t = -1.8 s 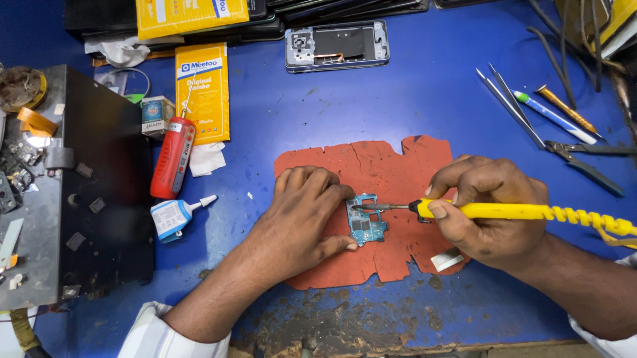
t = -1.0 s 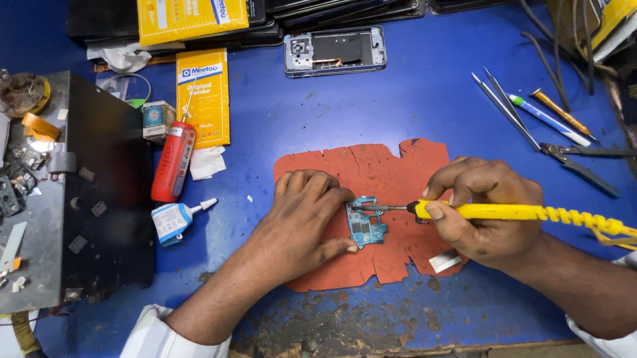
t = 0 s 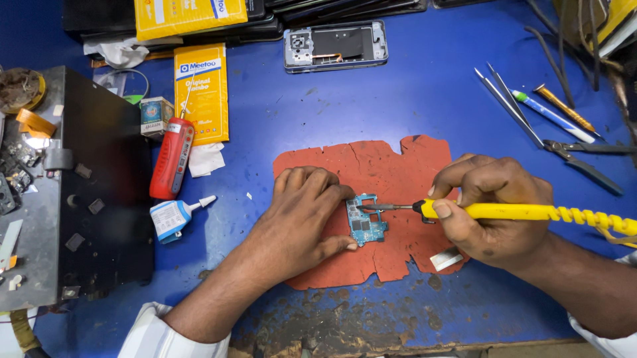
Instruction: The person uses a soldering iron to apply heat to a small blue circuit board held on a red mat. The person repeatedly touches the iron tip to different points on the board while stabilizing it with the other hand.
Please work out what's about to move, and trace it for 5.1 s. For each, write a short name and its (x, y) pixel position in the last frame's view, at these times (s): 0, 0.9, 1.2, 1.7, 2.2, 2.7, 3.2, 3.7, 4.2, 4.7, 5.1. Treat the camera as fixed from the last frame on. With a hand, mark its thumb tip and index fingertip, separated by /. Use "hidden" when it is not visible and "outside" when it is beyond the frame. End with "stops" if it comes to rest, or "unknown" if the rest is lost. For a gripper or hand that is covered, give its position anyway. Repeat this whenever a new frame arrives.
right hand: (441, 197)/(470, 191) (443, 198)/(472, 192) (445, 198)/(474, 191) (443, 202)/(473, 192) (441, 202)/(471, 195) (439, 202)/(469, 197) (439, 204)/(469, 197) (438, 204)/(469, 195) (436, 205)/(467, 196) stops

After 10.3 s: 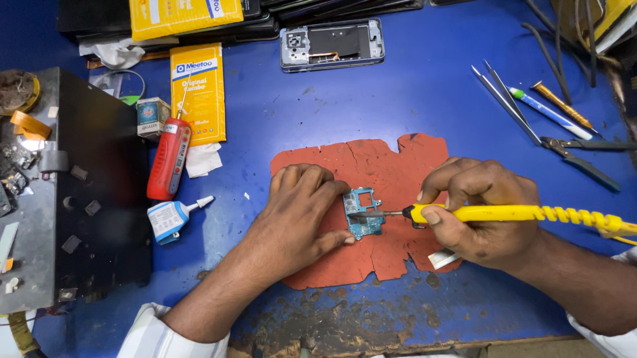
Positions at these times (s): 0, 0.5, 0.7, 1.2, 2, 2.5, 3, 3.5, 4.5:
yellow soldering iron: (479, 213) (485, 215) (486, 215) (488, 214) (492, 211) (488, 212) stops
right hand: (427, 205)/(458, 196) (437, 201)/(467, 195) (438, 201)/(468, 192) (440, 200)/(469, 196) (442, 198)/(470, 194) (443, 198)/(472, 192) (441, 200)/(470, 193) (440, 201)/(469, 195) (435, 201)/(466, 195)

